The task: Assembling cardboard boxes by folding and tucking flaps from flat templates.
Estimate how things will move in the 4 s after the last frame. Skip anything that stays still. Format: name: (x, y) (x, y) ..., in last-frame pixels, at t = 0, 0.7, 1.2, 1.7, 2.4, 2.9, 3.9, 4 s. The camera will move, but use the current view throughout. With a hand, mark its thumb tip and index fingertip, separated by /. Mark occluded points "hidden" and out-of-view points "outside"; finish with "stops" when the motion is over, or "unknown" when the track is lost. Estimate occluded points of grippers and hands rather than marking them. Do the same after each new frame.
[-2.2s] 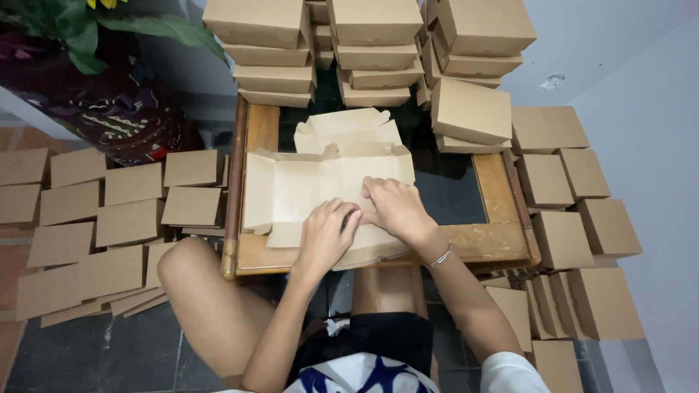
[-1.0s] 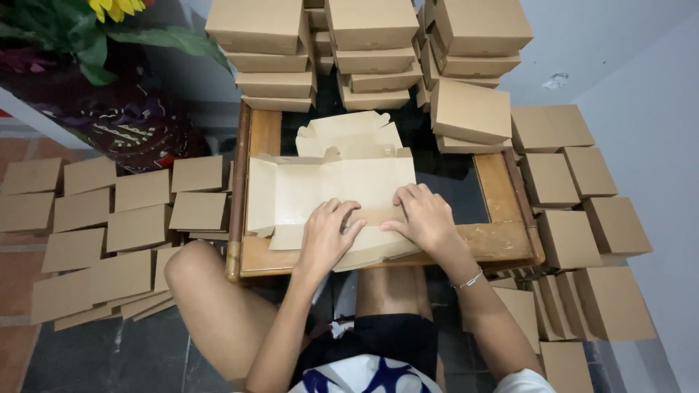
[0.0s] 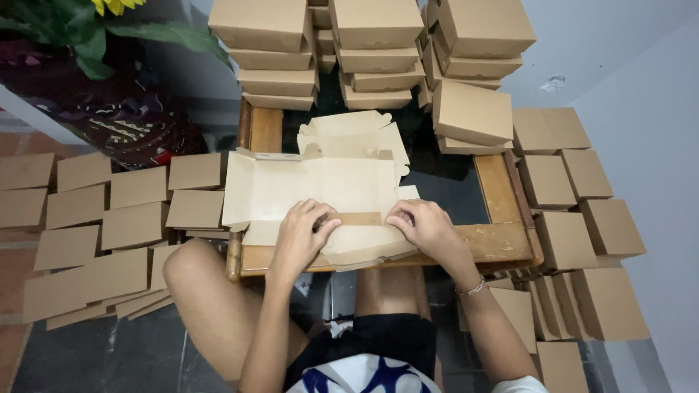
brown cardboard box template: (315, 192) (315, 192) (310, 193) (309, 192) (313, 185) (313, 177) (311, 103) (304, 103)
left hand: (340, 223)/(334, 222) (341, 226)/(336, 227) (341, 225)/(336, 227) (340, 224)/(333, 227) (310, 244)/(306, 214) (266, 207)/(268, 203) (325, 97)/(328, 101) (330, 102)/(328, 103)
right hand: (388, 223)/(393, 223) (398, 227)/(403, 212) (394, 226)/(401, 210) (391, 225)/(399, 207) (385, 208)/(400, 204) (395, 192)/(397, 196) (352, 127)/(356, 120) (360, 123)/(361, 120)

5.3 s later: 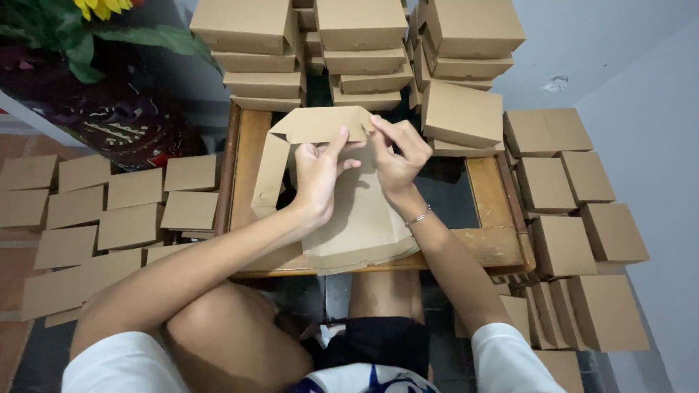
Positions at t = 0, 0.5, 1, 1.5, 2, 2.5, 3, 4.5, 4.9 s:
brown cardboard box template: (311, 133) (314, 127) (315, 124) (317, 120) (322, 118) (324, 118) (310, 111) (316, 115) (315, 119)
left hand: (345, 128)/(344, 132) (354, 129)/(345, 122) (352, 133)/(342, 124) (352, 135)/(344, 127) (345, 125)/(345, 127) (349, 130)/(350, 135) (338, 131)/(340, 129) (339, 132)/(346, 147) (340, 126)/(342, 126)
right hand: (373, 121)/(372, 118) (363, 132)/(368, 128) (360, 128)/(368, 138) (356, 128)/(362, 137) (361, 126)/(366, 125) (364, 124)/(373, 124) (360, 130)/(400, 88) (358, 125)/(368, 126) (357, 125)/(367, 115)

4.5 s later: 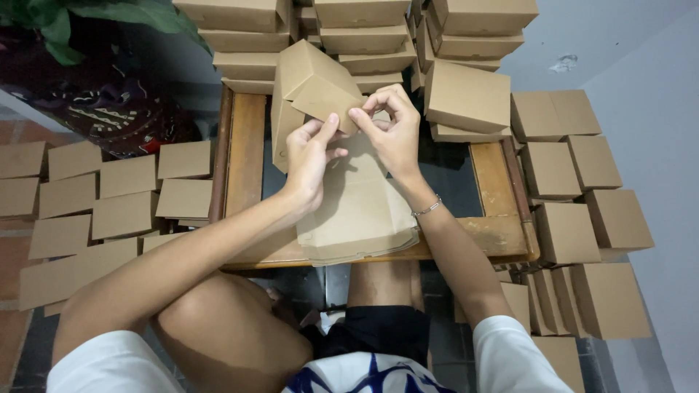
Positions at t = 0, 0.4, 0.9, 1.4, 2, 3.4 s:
brown cardboard box template: (311, 96) (310, 101) (293, 106) (287, 116) (282, 116) (294, 169)
left hand: (335, 115)/(342, 130) (336, 108)/(339, 109) (333, 109)/(334, 97) (332, 110)/(333, 106) (333, 112)/(332, 102) (335, 130)/(328, 123)
right hand: (355, 107)/(366, 109) (354, 107)/(365, 97) (352, 116)/(362, 85) (338, 124)/(347, 93) (335, 123)/(336, 107) (371, 93)/(361, 97)

